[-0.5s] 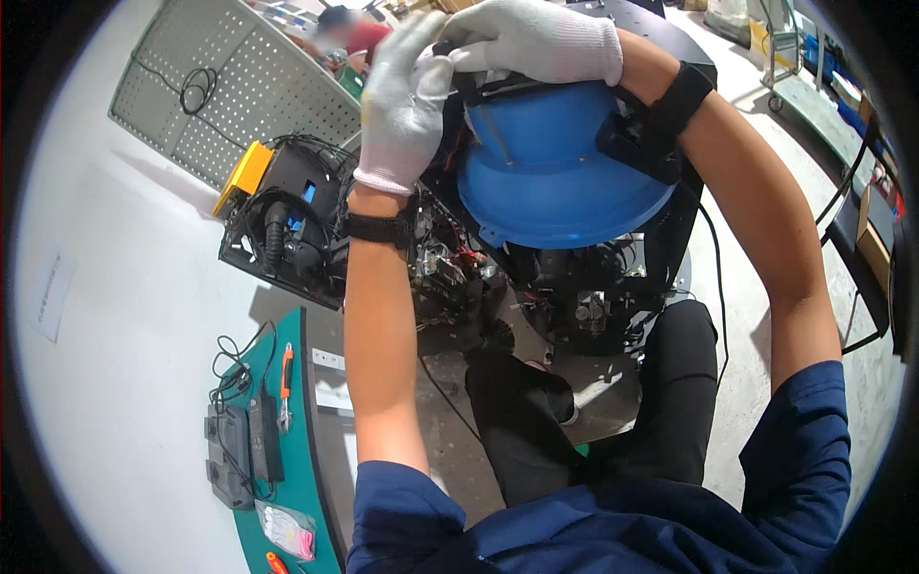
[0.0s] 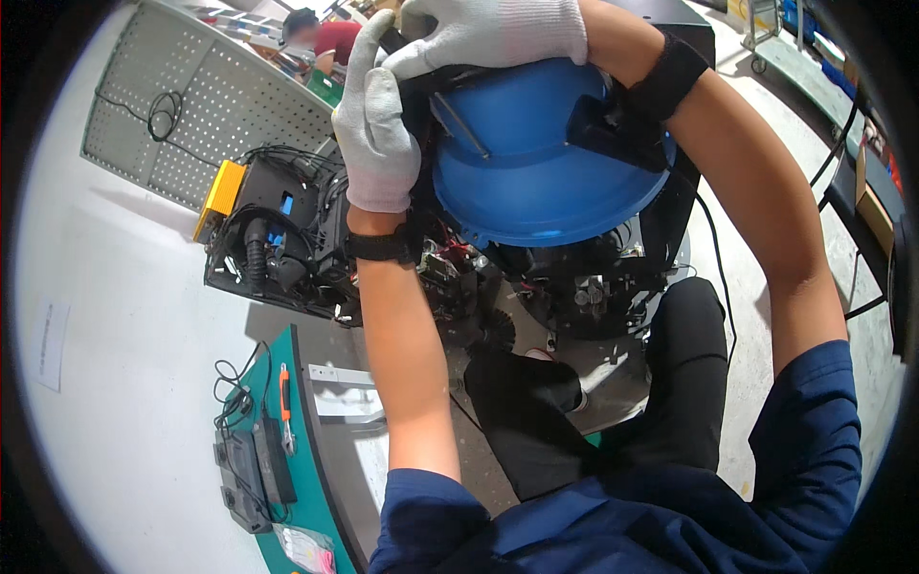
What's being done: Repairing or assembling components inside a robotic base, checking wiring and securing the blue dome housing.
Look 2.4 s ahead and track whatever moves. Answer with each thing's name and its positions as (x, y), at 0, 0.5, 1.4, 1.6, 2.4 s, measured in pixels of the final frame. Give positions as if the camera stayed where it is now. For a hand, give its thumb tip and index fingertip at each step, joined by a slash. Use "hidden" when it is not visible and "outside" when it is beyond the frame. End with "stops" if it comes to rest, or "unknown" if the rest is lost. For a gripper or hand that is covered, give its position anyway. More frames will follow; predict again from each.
left hand: (373, 67)/(383, 17) (372, 70)/(376, 11) (395, 60)/(398, 32) (378, 70)/(372, 28) (411, 51)/(391, 18)
right hand: (395, 68)/(436, 49) (405, 68)/(446, 50) (411, 65)/(435, 46) (398, 77)/(442, 53) (397, 59)/(410, 38)

